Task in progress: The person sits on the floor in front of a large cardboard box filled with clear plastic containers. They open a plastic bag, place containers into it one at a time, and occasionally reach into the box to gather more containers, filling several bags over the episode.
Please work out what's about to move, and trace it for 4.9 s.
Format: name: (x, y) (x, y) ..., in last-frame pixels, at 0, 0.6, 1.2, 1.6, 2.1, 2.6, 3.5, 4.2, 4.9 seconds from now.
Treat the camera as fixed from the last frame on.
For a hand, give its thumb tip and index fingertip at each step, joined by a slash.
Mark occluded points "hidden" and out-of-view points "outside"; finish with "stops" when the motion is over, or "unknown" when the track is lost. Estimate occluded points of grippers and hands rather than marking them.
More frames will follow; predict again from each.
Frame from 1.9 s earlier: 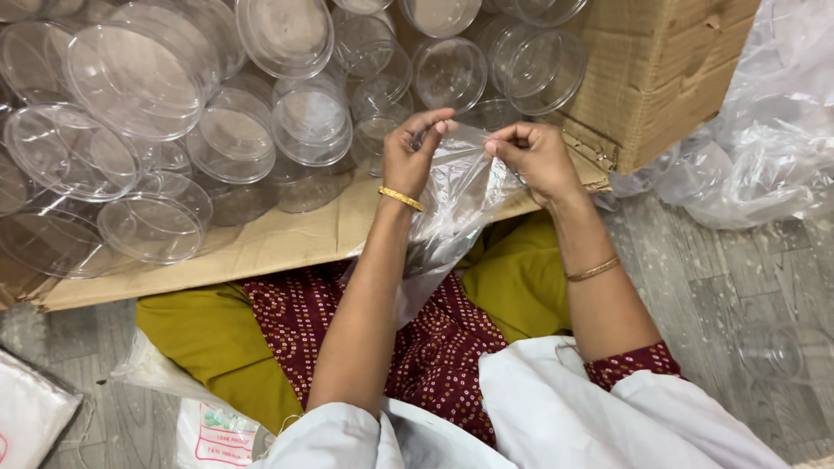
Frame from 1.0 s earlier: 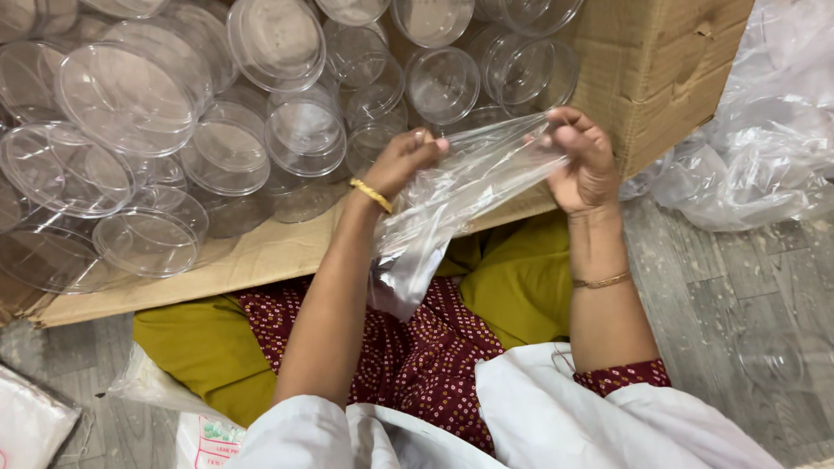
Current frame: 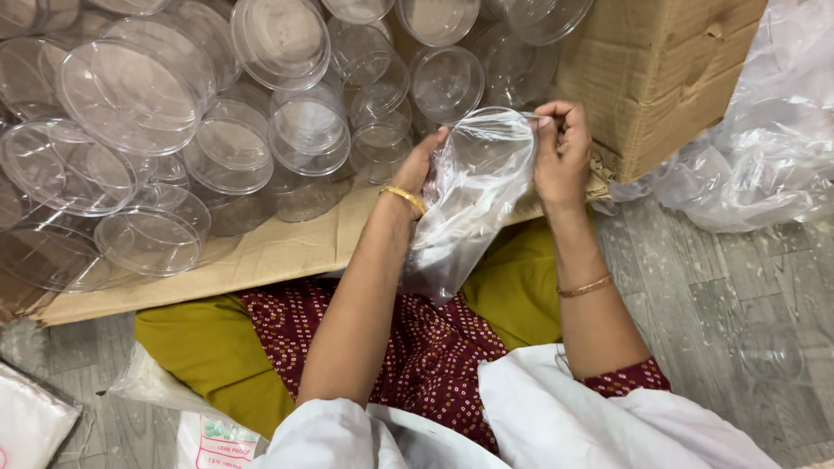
clear plastic bag: (469, 202) (458, 177) (442, 213) (755, 119) hidden hidden hidden hidden hidden
clear round plastic container: (490, 154) (480, 151) (464, 217) (785, 103) hidden hidden hidden hidden hidden
clear plastic bag: hidden hidden hidden (437, 198) (442, 207) (447, 201) (455, 190) (469, 186) (496, 175)
left hand: (448, 127)/(467, 142) (452, 93)/(460, 114) (495, 116)/(495, 118) (443, 118)/(448, 108) (451, 121)/(473, 116) (455, 127)/(478, 121) (443, 125)/(457, 125) (433, 113)/(448, 140) (471, 124)/(463, 132)
right hand: (543, 114)/(541, 111) (528, 108)/(484, 114) (510, 149)/(465, 182) (781, 144)/(759, 104) (704, 62)/(711, 34) (468, 173)/(462, 143) (485, 149)/(482, 147) (520, 130)/(510, 139) (547, 93)/(552, 86)

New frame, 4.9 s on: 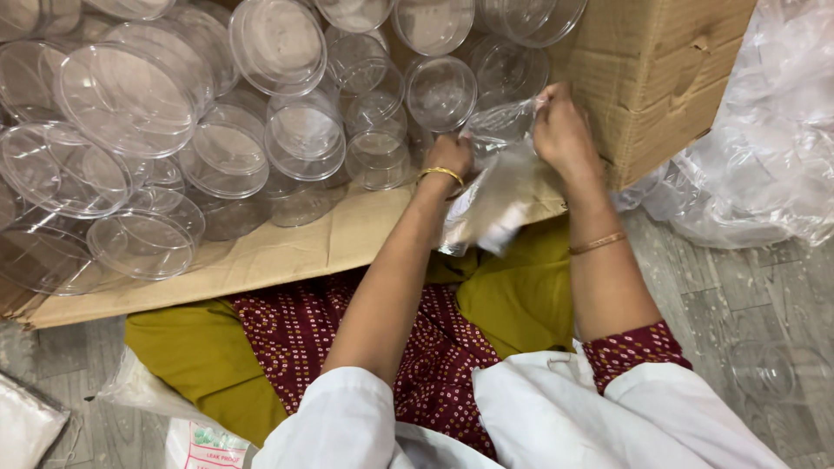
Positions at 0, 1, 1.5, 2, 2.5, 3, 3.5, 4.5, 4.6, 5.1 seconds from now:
clear plastic bag: (493, 182) (437, 244) (745, 114) hidden hidden hidden hidden hidden hidden hidden
clear round plastic container: (502, 128) (462, 253) (767, 103) hidden hidden hidden hidden hidden hidden hidden
printed packet of milk bags: (195, 430) (195, 430) (195, 430) (195, 430) (195, 430) (195, 430) outside (237, 344) (233, 346) (231, 352)
left hand: (468, 132)/(460, 140) (453, 119)/(466, 111) (474, 151)/(479, 155) (464, 157)/(473, 159) (418, 138)/(427, 136) (128, 213)/(113, 186) (185, 347)/(189, 380) (228, 196)/(231, 198) (232, 196)/(234, 198) (237, 196)/(241, 212)
right hand: (543, 103)/(547, 96) (471, 174)/(417, 203) (803, 139)/(773, 110) (647, 93)/(663, 59) (446, 171)/(446, 160) (343, 216)/(339, 201) (352, 201)/(350, 191) (358, 207)/(346, 205) (345, 208)/(330, 203) (318, 212)/(317, 201)

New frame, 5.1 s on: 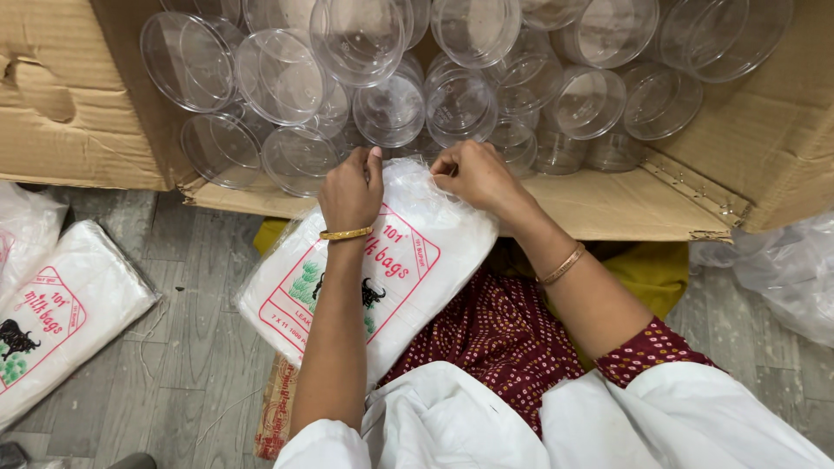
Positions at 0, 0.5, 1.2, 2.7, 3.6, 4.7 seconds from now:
printed packet of milk bags: (371, 271) (369, 275) (341, 356) (324, 343) stops
bunch of translucent plastic bags: hidden (450, 192) (439, 251) (413, 266) (430, 265) (445, 257)
wide clear plastic container: (192, 61) (192, 61) (192, 61) (192, 61) (293, 130) (278, 107)
left hand: (377, 148)/(370, 164) (393, 154)/(375, 161) (320, 286)/(299, 252) (102, 181)/(108, 183) (370, 100)/(299, 65) (371, 94)/(365, 77)
right hand: (437, 183)/(437, 173) (454, 158)/(454, 164) (508, 147)/(502, 146) (481, 202)/(478, 208) (484, 211)/(477, 211) (522, 207)/(515, 207)

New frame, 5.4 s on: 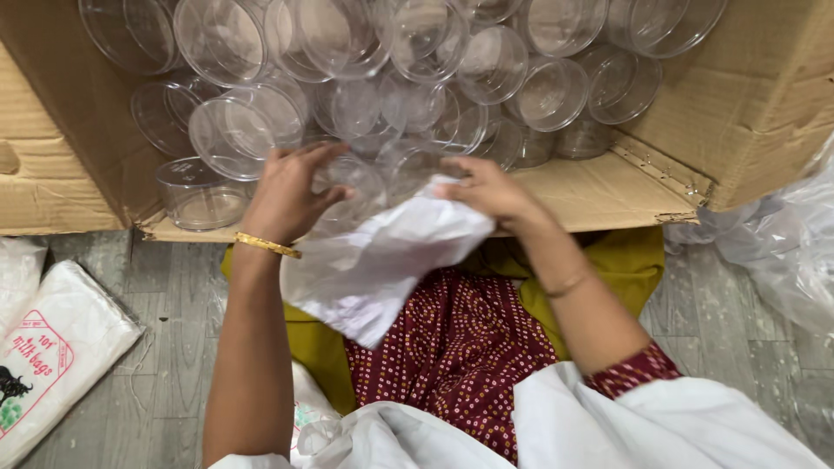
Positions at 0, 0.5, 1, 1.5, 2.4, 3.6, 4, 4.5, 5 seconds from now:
bunch of translucent plastic bags: (387, 261) (541, 210) (462, 224) (457, 241) (487, 242) (473, 244) (464, 242) (481, 242) (478, 231)
wide clear plastic container: (242, 130) (242, 130) (203, 125) (188, 112) (182, 120) stops
clear round plastic container: (341, 193) (285, 179) (285, 179) (271, 193) (287, 178) (287, 178) (272, 183) (261, 171) (261, 171)
clear round plastic container: hidden (424, 138) (432, 139) (432, 139) (500, 96) (484, 95) (484, 95) (515, 91) (493, 83)
left hand: (355, 196)/(345, 145) (514, 130)/(515, 104) (176, 126)/(158, 101) (237, 187)/(156, 136) (489, 54)/(493, 22) (431, 116)/(425, 52) (252, 152)/(207, 128) (547, 66)/outside (460, 176)/(450, 175)
right hand: (441, 194)/(441, 165) (616, 135)/(624, 107) (532, 192)/(521, 182) (526, 210)/(514, 204) (524, 211)/(510, 205) (518, 213)/(503, 198) (518, 210)/(502, 196) (517, 208)/(503, 195) (525, 190)/(520, 172)

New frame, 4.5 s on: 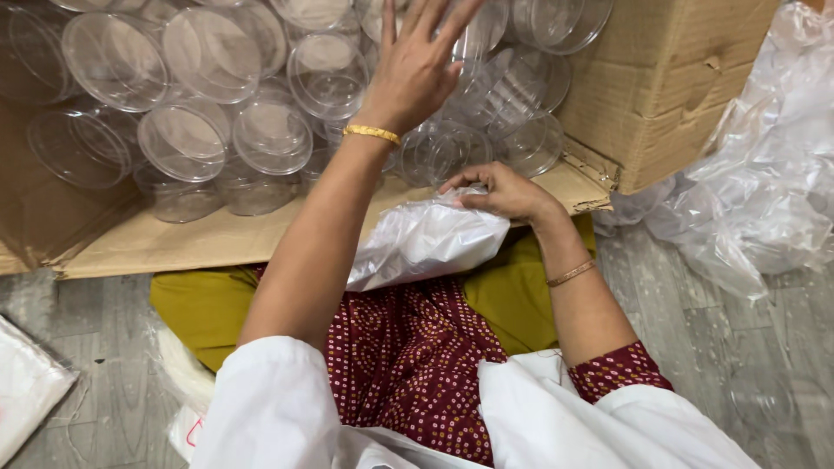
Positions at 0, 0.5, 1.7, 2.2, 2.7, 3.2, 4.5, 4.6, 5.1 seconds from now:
bunch of translucent plastic bags: (427, 242) (422, 232) (415, 195) (430, 195) (426, 201) (397, 211) (347, 248) (342, 250) (339, 228)
clear plastic bag: hidden hidden hidden hidden (453, 166) (463, 162) (483, 200) (481, 202) (470, 186)
clear round plastic container: hidden (452, 61) (452, 61) (452, 61) (452, 61) (452, 61) (489, 138) (489, 145) (477, 177)
clear round plastic container: (437, 89) (402, 83) stops
left hand: (464, 63)/outside (397, 178)/(390, 179) (394, 121)/(374, 85) (417, 126)/(420, 112) (429, 107)/(417, 105) (424, 81)/(411, 113) (452, 116)/(447, 120) (454, 122)/(446, 129) (467, 100)/(469, 117)
right hand: (459, 206)/(445, 193) (463, 186)/(457, 169) (451, 157)/(447, 146) (468, 143)/(472, 134) (479, 128)/(466, 130) (557, 126)/(531, 140) (533, 118)/(528, 118) (532, 123)/(528, 119) (550, 137)/(488, 128)

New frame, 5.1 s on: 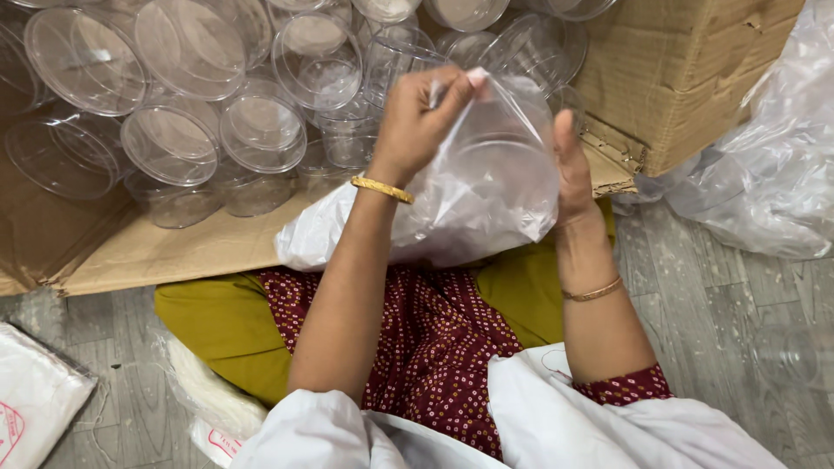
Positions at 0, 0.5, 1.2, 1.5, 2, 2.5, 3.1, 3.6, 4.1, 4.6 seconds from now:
bunch of translucent plastic bags: (345, 228) (352, 252) (373, 235) (371, 242) (368, 249) (401, 243) (379, 233) (359, 242) (364, 242) (366, 238)
clear plastic bag: (482, 176) (448, 260) hidden hidden hidden hidden hidden hidden hidden hidden
clear round plastic container: (495, 176) (465, 273) hidden hidden hidden hidden hidden hidden hidden hidden
clear plastic bag: hidden hidden (478, 270) (465, 256) (467, 247) (488, 216) (530, 149) (447, 162) (450, 177) (500, 172)
clear round plastic container: (534, 55) (534, 55) (534, 55) (534, 55) (534, 55) (534, 55) (529, 64) (480, 146) (477, 155) (522, 169)
left hand: (477, 81)/(479, 99) (510, 136)/(502, 146) (476, 117)/(460, 132) (477, 134)/(475, 126) (481, 152)/(481, 152) (438, 124)/(437, 152) (476, 115)/(474, 112) (457, 127)/(449, 93) (434, 144)/(429, 124) (453, 97)/(448, 109)
right hand: (570, 119)/(499, 110) (508, 182)/(494, 197) (744, 79)/(738, 35) (491, 159)/(489, 139) (502, 151)/(495, 150) (587, 145)/(569, 155) (577, 55)/(567, 38) (540, 102)/(534, 94) (507, 120)/(500, 126) (517, 124)/(495, 126)

